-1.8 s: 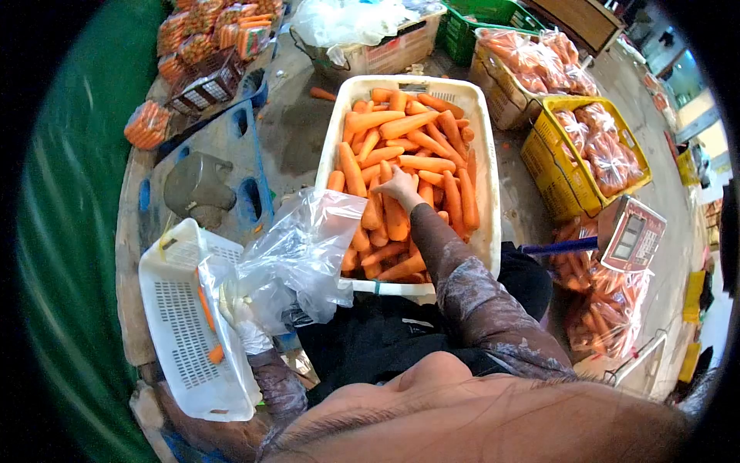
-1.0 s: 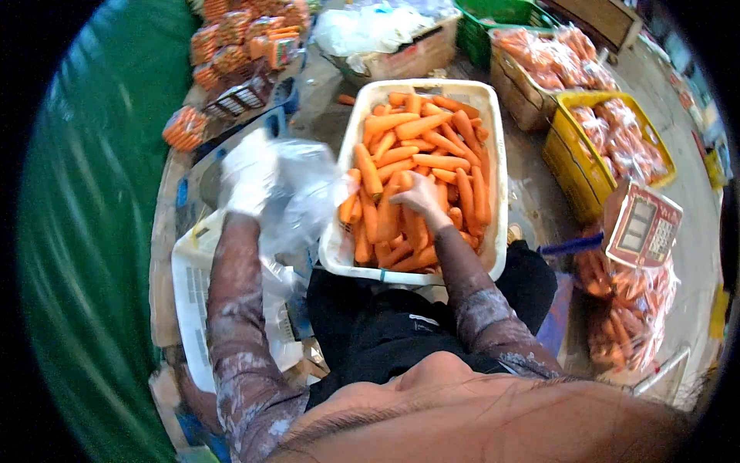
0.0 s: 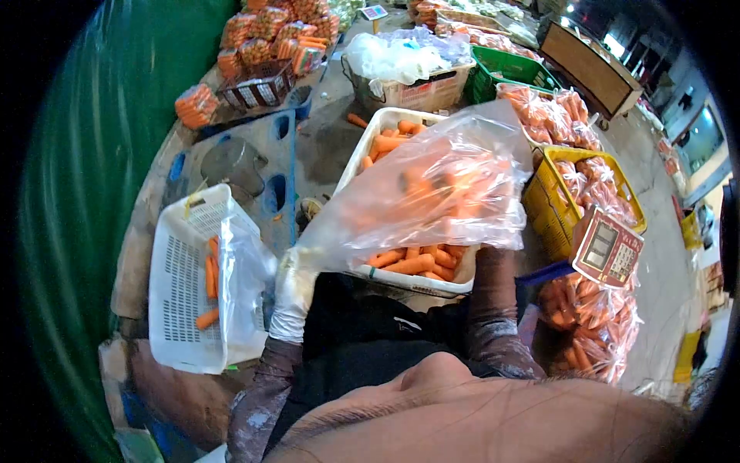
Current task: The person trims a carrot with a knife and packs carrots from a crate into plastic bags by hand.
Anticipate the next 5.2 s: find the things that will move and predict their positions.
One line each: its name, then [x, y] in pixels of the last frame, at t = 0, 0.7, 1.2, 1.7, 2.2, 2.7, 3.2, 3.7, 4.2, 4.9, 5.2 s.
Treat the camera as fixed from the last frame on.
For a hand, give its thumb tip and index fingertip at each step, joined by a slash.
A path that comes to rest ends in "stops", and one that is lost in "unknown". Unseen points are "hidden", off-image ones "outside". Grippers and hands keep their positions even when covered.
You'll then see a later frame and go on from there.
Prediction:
clear plastic bag: [428, 191] [395, 252] [394, 255] [385, 247] [393, 261] [391, 265] [384, 248] [401, 250] [384, 252] stops
pair of large carrots: [437, 185] [396, 236] hidden hidden hidden hidden hidden hidden hidden hidden hidden
straight carrot: [370, 179] [370, 179] [390, 168] [412, 229] hidden hidden hidden hidden hidden hidden hidden
medium carrot: hidden hidden hidden hidden [384, 208] [387, 205] [395, 237] hidden hidden hidden hidden
handful of carrots: hidden hidden hidden hidden [352, 201] [352, 201] [352, 201] [357, 205] [381, 167] [385, 246] hidden
left hand: [296, 252]/[305, 253] [339, 275]/[344, 263] [340, 280]/[343, 278] [308, 254]/[316, 259] [372, 321]/[379, 312] [334, 275]/[345, 280] [305, 260]/[319, 252] [329, 280]/[345, 280] [306, 251]/[313, 234] [307, 259]/[335, 247] [304, 255]/[330, 241]
right hand: [450, 200]/[447, 189] [390, 180]/[400, 177] [400, 178]/[385, 172] [412, 243]/[406, 225] [397, 190]/[403, 188] [397, 202]/[402, 187] [423, 230]/[421, 217] [346, 188]/[360, 196] [392, 173]/[378, 152] [406, 238]/[392, 230] [396, 230]/[397, 232]

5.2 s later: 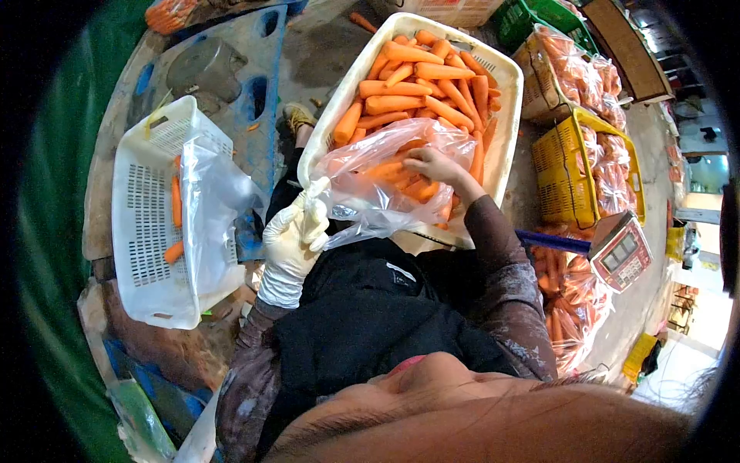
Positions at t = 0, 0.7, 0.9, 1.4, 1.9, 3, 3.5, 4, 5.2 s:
clear plastic bag: [387, 181] [387, 181] [393, 175] [411, 173] stops
small knife: hidden hidden hidden hidden [523, 380] [458, 351] [520, 358] [476, 413] [520, 391]
thick blunt carrot: [387, 169] [403, 175] [416, 191] [449, 215] [486, 251] [499, 315] [527, 316] [500, 408] [501, 381]
left hand: [289, 206]/[324, 181] [304, 209]/[311, 180] [363, 220]/[338, 176] [442, 249]/[439, 211] [472, 282]/[482, 246] [493, 333]/[494, 309] [510, 327]/[528, 308] [485, 404]/[503, 403] [481, 393]/[503, 376]
right hand: [404, 162]/[403, 164] [430, 169]/[419, 156] [445, 171]/[435, 167] [489, 236]/[483, 231] [522, 299]/[514, 299] [450, 342]/[446, 349] [510, 346]/[507, 352] [471, 404]/[463, 409] [504, 393]/[496, 397]

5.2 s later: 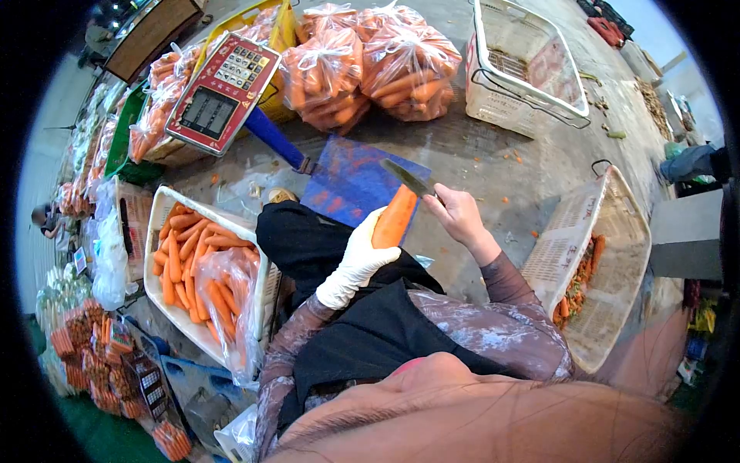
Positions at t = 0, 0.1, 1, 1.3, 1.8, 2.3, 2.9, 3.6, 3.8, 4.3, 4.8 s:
clear plastic bag: [229, 299] [229, 299] [229, 299] [229, 299] [229, 299] [229, 299] [229, 299] [237, 314] [240, 313] [236, 317] [228, 299]
small knife: [413, 182] [413, 183] [405, 194] [396, 203] [395, 204] [391, 212] hidden hidden hidden hidden hidden
thick blunt carrot: [394, 216] [395, 218] [396, 216] [394, 218] [384, 211] [386, 213] [381, 210] [233, 314] [216, 325] [202, 339] hidden
left hand: [401, 251]/[393, 210] [400, 252]/[393, 211] [399, 253]/[392, 214] [398, 253]/[391, 216] [395, 247]/[383, 210] [396, 247]/[384, 209] [376, 234]/[357, 195] [239, 365]/[239, 373] [241, 370]/[239, 367] [229, 381]/[230, 373] [222, 377]/[224, 377]
right hand: [426, 198]/[440, 202] [425, 200]/[439, 203] [419, 212]/[432, 214] [410, 221]/[426, 223] [399, 219]/[419, 223] [394, 229]/[414, 230] [428, 241]/[432, 226] [233, 308]/[241, 309] [225, 316]/[230, 311] [185, 288]/[179, 291] [154, 308]/[149, 302]

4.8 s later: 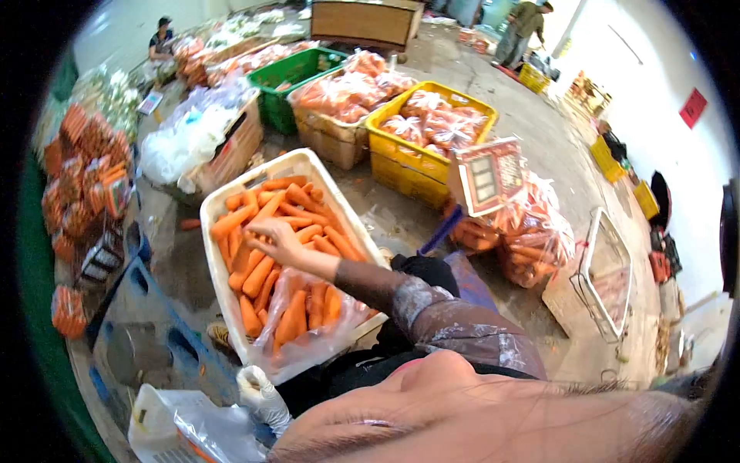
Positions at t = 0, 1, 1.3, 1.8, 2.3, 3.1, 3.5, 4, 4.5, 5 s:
small knife: hidden hidden [492, 391] [471, 411] [531, 335] [489, 390] hidden hidden hidden hidden
long tapered carrot: [245, 247] [490, 294] [488, 296] [487, 295] [515, 322] [526, 332] [463, 317] [304, 261] hidden hidden
left hand: [260, 370]/[257, 370] [491, 300]/[489, 307] [489, 302]/[488, 309] [490, 305]/[485, 312] [508, 336]/[503, 326] [520, 352]/[511, 341] [490, 383]/[503, 341] [266, 451]/[290, 438] [273, 393]/[267, 392] [278, 379]/[286, 370]
right hand: [252, 245]/[252, 234] [481, 383]/[480, 386] [485, 382]/[483, 384] [464, 410]/[462, 413] [527, 347]/[531, 346] [486, 383]/[489, 380] [461, 279]/[454, 276] [296, 272]/[293, 262] [255, 270]/[234, 266] [258, 270]/[242, 264]

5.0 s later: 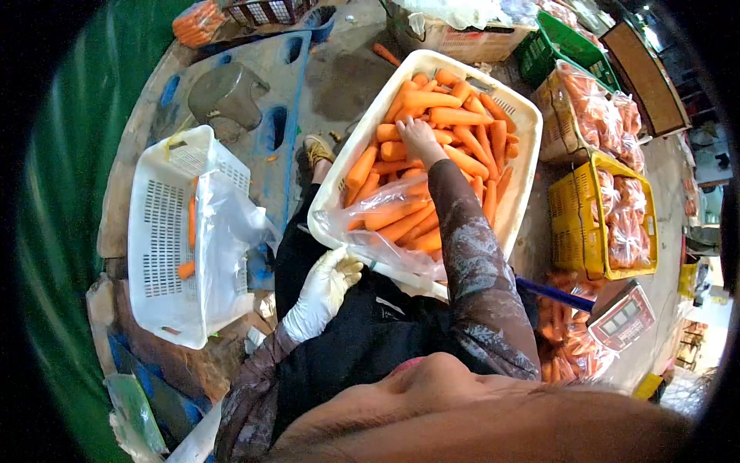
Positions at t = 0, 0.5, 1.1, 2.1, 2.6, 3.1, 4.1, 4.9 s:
clear plastic bag: [387, 226] [396, 235] [395, 224] [408, 216] [410, 219] [399, 219] [402, 208] [376, 196]
pair of thick carrots: [402, 141] [406, 160] [393, 224] [393, 224] [393, 224] [393, 224] hidden hidden
orange carrot: hidden hidden [469, 141] [385, 245] [418, 240] [418, 240] hidden hidden
slender carrot: hidden hidden hidden [499, 218] [485, 199] [477, 205] [358, 235] [341, 213]
pair of carrots: hidden hidden [445, 109] [445, 109] [445, 109] [445, 109] [445, 109] [447, 86]
left hand: [335, 250]/[348, 249] [330, 247]/[337, 247] [292, 282]/[353, 250] [249, 256]/[324, 186] [282, 277]/[344, 210] [279, 265]/[342, 208] [261, 270]/[342, 204] [263, 256]/[336, 202]
right hand: [410, 146]/[404, 127] [428, 181]/[416, 135] [458, 160]/[463, 144] [394, 225]/[382, 205] [482, 181]/[499, 176] [469, 185]/[482, 186] [377, 235]/[356, 212] [433, 119]/[451, 82]

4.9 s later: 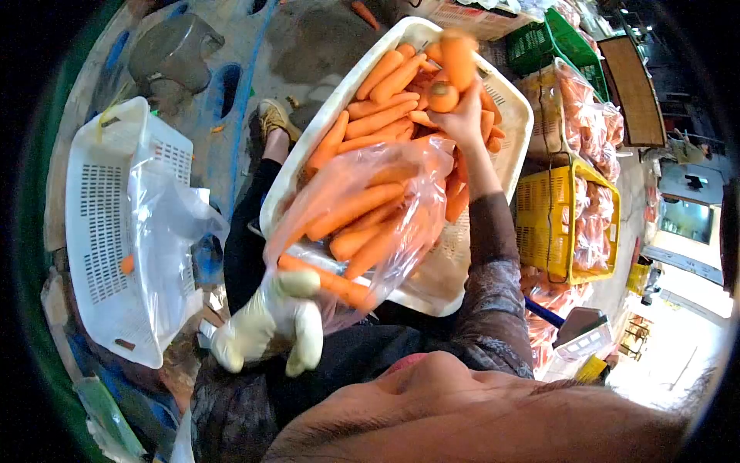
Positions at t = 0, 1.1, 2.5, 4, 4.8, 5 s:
clear plastic bag: [361, 226] [461, 345] [463, 392] [471, 374] [470, 353] [470, 353]
left hand: [232, 359]/[315, 255] outside [511, 367]/[500, 371] [512, 351]/[511, 352] [496, 344]/[504, 332] [426, 242]/[417, 220]
right hand: [427, 109]/[460, 69] [610, 243]/[614, 230] [478, 416]/[477, 415] [478, 401]/[481, 400] [452, 371]/[456, 376] [452, 355]/[456, 361]

